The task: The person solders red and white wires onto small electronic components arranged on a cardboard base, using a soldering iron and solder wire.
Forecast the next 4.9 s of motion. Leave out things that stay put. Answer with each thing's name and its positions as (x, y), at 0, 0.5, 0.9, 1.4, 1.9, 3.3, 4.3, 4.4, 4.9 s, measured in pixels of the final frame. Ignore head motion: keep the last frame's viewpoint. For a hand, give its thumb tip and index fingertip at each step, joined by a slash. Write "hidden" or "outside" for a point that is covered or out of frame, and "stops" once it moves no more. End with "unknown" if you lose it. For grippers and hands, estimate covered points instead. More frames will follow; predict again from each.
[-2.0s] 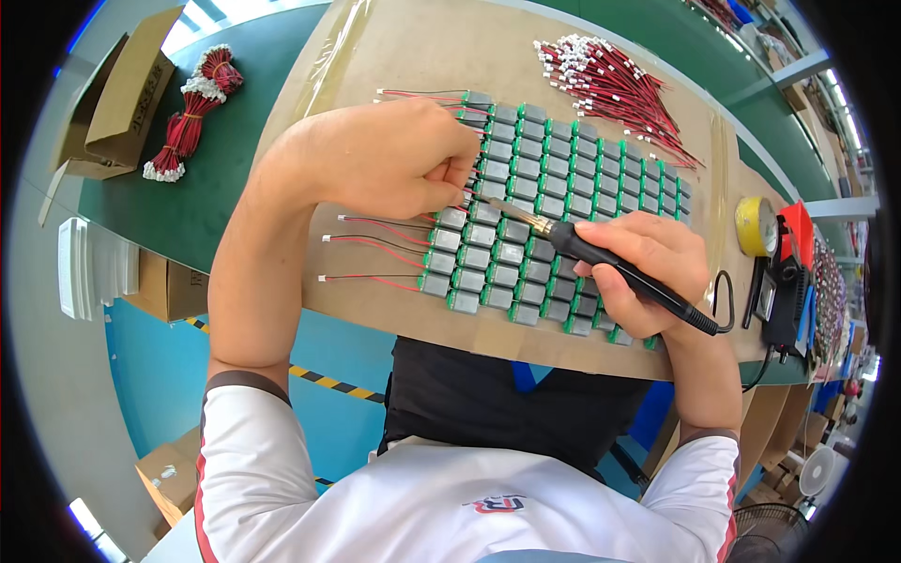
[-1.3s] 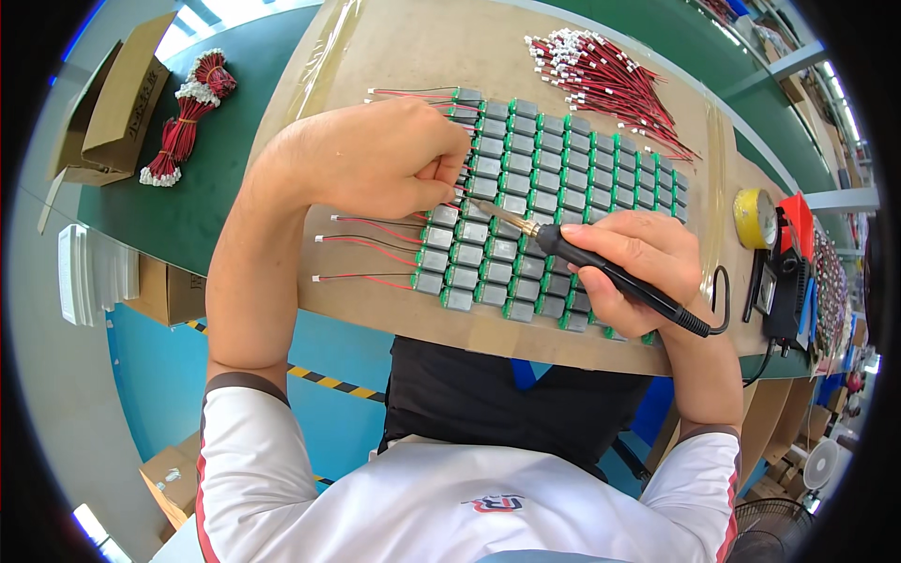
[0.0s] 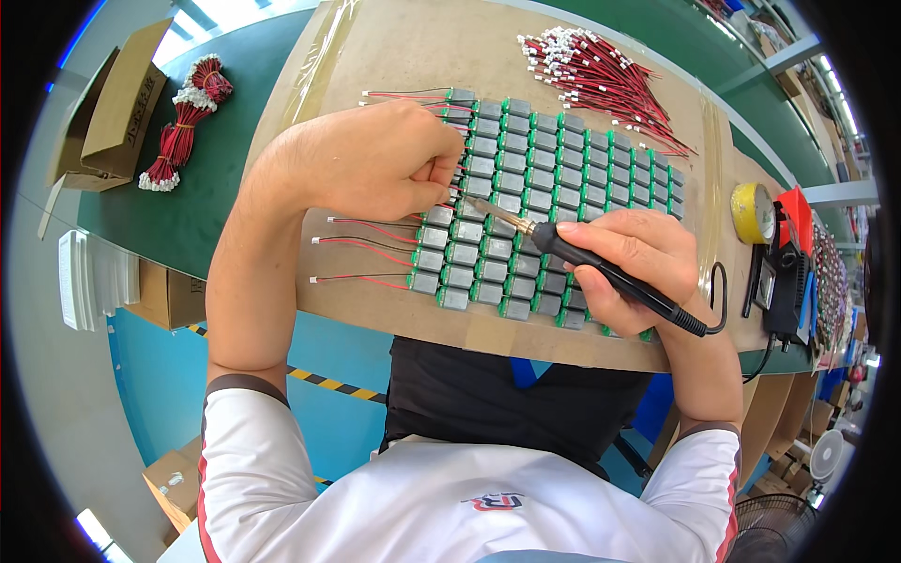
black soldering iron: (583, 258) (587, 256) (599, 240) (634, 226) (595, 260) (575, 275) (583, 267) (598, 257) (714, 153)
red and black connector wire: (455, 190) (454, 190) (455, 188) (447, 201) (451, 203) (454, 209) (454, 204) hidden hidden
left hand: (432, 190)/(415, 183) (431, 190)/(417, 184) (431, 192)/(416, 182) (434, 201)/(425, 180) (432, 207)/(421, 191) (432, 204)/(415, 192) (430, 205)/(416, 192) stops
right hand: (578, 261)/(565, 226) (581, 259)/(569, 221) (595, 248)/(583, 207) (632, 230)/(614, 187) (592, 270)/(579, 227) (575, 285)/(558, 248) (581, 277)/(571, 233) (596, 261)/(591, 216) (696, 147)/(692, 130)

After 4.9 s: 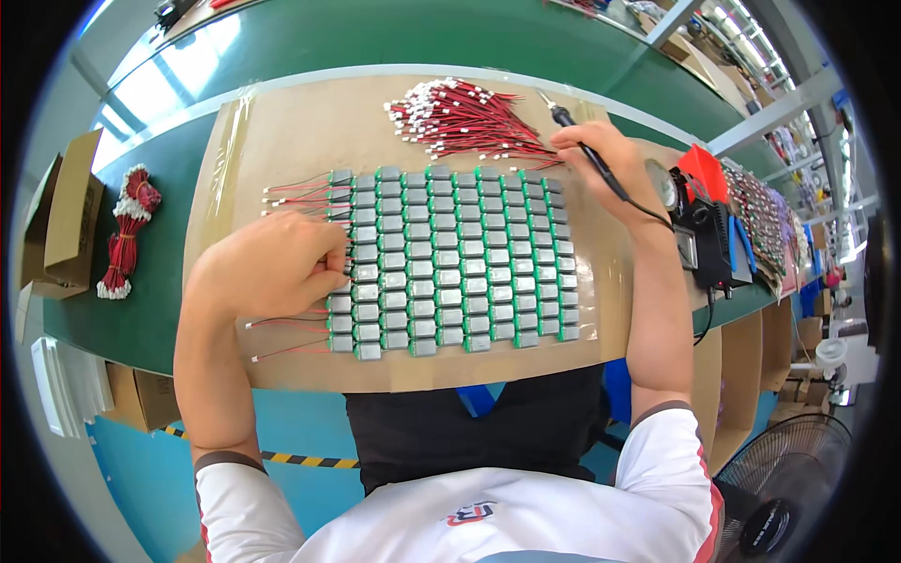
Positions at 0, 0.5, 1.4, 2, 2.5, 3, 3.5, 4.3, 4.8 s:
black soldering iron: (588, 149) (566, 153) (617, 131) (473, 225) (481, 220) (486, 223) (488, 285) (469, 306) (468, 307)
red and black connector wire: hidden hidden (547, 137) (410, 266) (417, 246) (352, 252) (342, 275) stops
left hand: (330, 277)/(320, 273) (318, 281)/(310, 270) (342, 280)/(321, 260) (400, 289)/(404, 256) (397, 261)/(397, 248) (356, 266)/(347, 255) (328, 281)/(317, 272) stops
right hand: (570, 151)/(562, 136) (552, 152)/(545, 140) (580, 138)/(587, 108) (448, 254)/(432, 224) (440, 254)/(437, 212) (465, 248)/(456, 192) (488, 297)/(466, 260) (470, 316)/(443, 285) (471, 317)/(442, 286)

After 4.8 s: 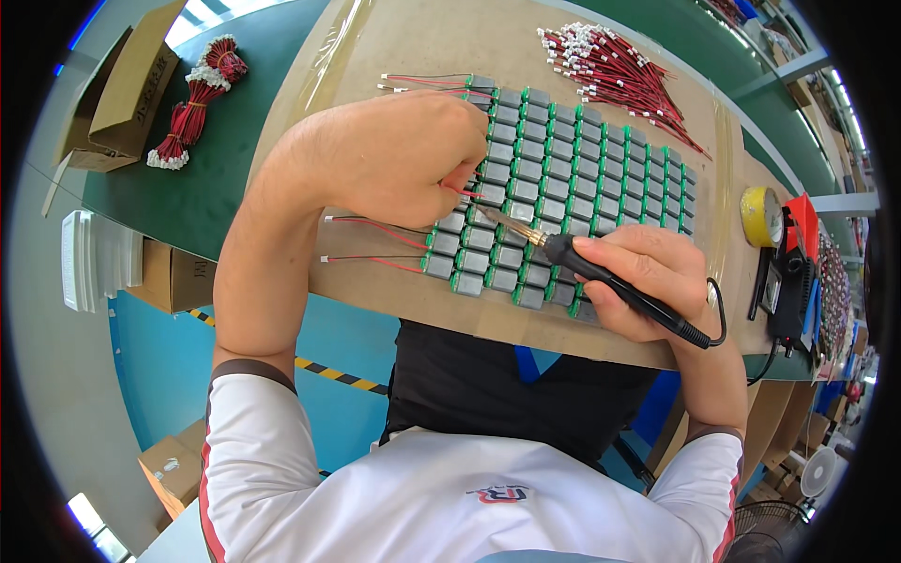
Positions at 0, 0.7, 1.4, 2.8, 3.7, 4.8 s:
red and black connector wire: (458, 191) (457, 192) (457, 192) (460, 190) (429, 189) (427, 195)
left hand: (434, 191)/(424, 177) (435, 193)/(423, 178) (434, 194)/(424, 178) (441, 197)/(457, 183) (436, 207)/(434, 190) (435, 210)/(430, 195)
right hand: (589, 280)/(579, 237) (587, 280)/(578, 239) (592, 274)/(588, 231) (595, 269)/(592, 228) (595, 282)/(589, 242) (588, 291)/(576, 255)

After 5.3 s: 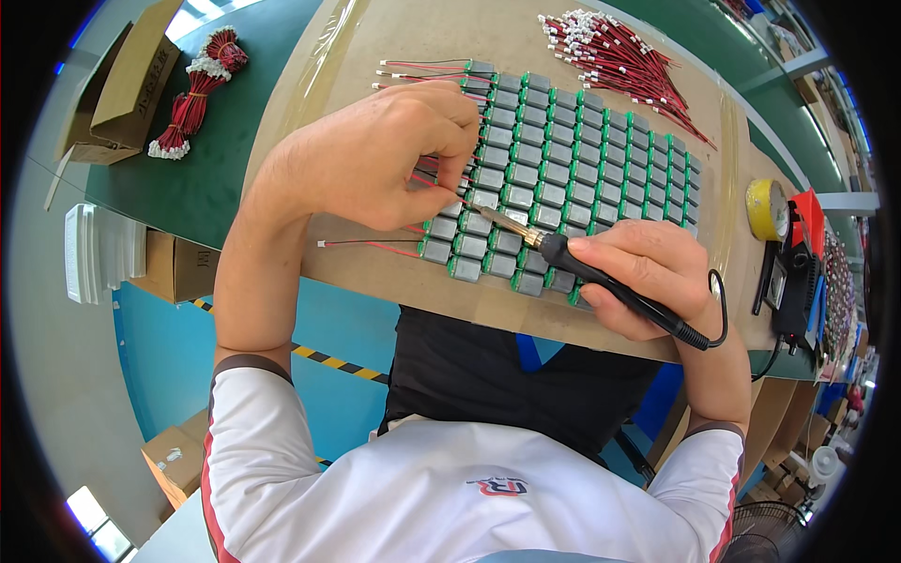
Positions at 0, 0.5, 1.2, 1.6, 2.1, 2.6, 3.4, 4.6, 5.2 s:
black soldering iron: (590, 272) (591, 272) (629, 241) (744, 146) (726, 142) (745, 141) (636, 190) (643, 188) (637, 214)
red and black connector wire: hidden hidden hidden hidden hidden (681, 116) (573, 202) (565, 203) (415, 180)
left hand: (434, 195)/(429, 179) (434, 196)/(430, 178) (430, 197)/(428, 183) (427, 199)/(426, 185) (426, 197)/(425, 186) (429, 198)/(434, 187) (547, 222)/(553, 196) (547, 213)/(556, 199) (430, 189)/(420, 181)

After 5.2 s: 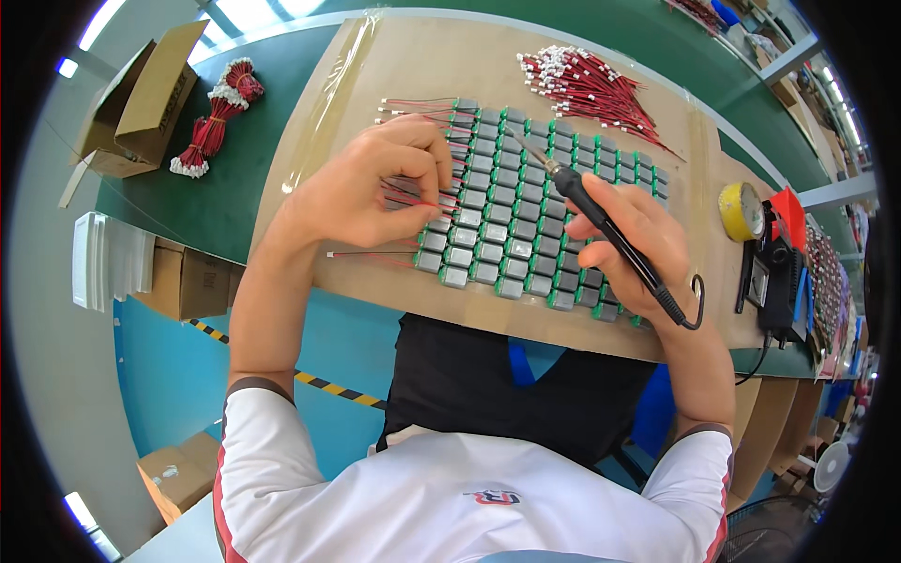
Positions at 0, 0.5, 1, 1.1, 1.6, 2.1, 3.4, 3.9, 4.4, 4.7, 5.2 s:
black soldering iron: (598, 218) (567, 275) (562, 279) (562, 279) (562, 280) (562, 280) (566, 277) (570, 275) (569, 283) (561, 290) (556, 290)
red and black connector wire: (411, 201) (409, 214) (410, 215) (410, 215) (410, 215) (410, 215) (409, 214) (442, 215) (405, 220) stops
right hand: (568, 259)/(579, 176) (563, 281)/(553, 245) (556, 286)/(545, 251) (557, 286)/(545, 251) (556, 288)/(544, 253) (557, 289)/(546, 252) (560, 284)/(551, 249) (563, 281)/(555, 245) (565, 292)/(555, 256) (556, 300)/(545, 265) (555, 301)/(541, 269)

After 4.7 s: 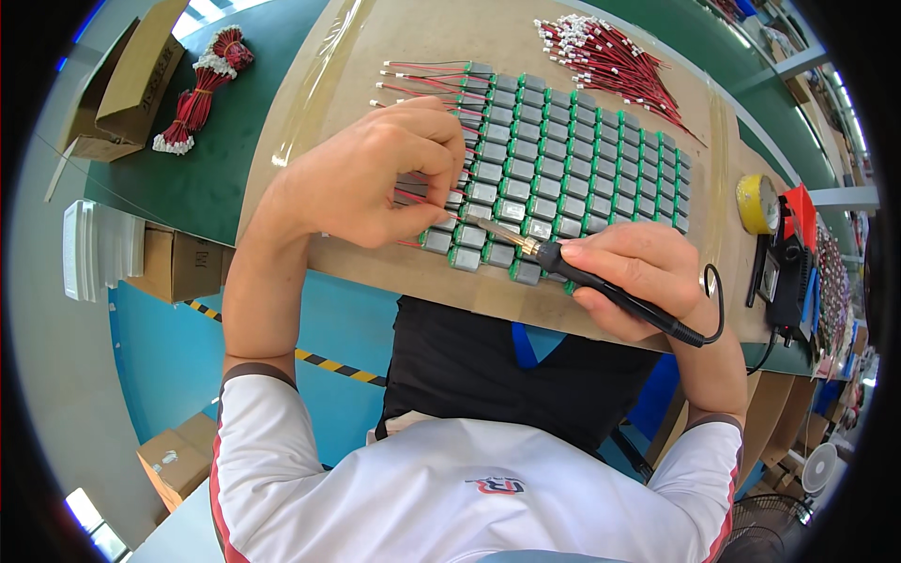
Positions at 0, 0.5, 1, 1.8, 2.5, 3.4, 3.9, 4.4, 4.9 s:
black soldering iron: (583, 277) (578, 278) (578, 278) (582, 275) (691, 114) (679, 104) (725, 118) (739, 127) (700, 143)
red and black connector wire: (411, 198) (411, 200) (411, 199) (411, 199) hidden hidden hidden (391, 192) hidden
red and black connector wire: hidden hidden hidden hidden hidden hidden hidden (697, 105) (655, 127)
left hand: (431, 216)/(419, 198) (426, 213)/(418, 200) (426, 213)/(419, 200) (428, 214)/(419, 199) (400, 206)/(395, 191) (413, 217)/(397, 183) (413, 208)/(406, 179) (429, 124)/(439, 89) (629, 177)/(628, 127)
right hand: (576, 287)/(568, 250) (575, 288)/(563, 254) (573, 288)/(562, 254) (575, 286)/(568, 247) (662, 113)/(675, 92) (668, 104)/(667, 88) (708, 118)/(714, 97) (717, 114)/(729, 94) (668, 146)/(694, 132)

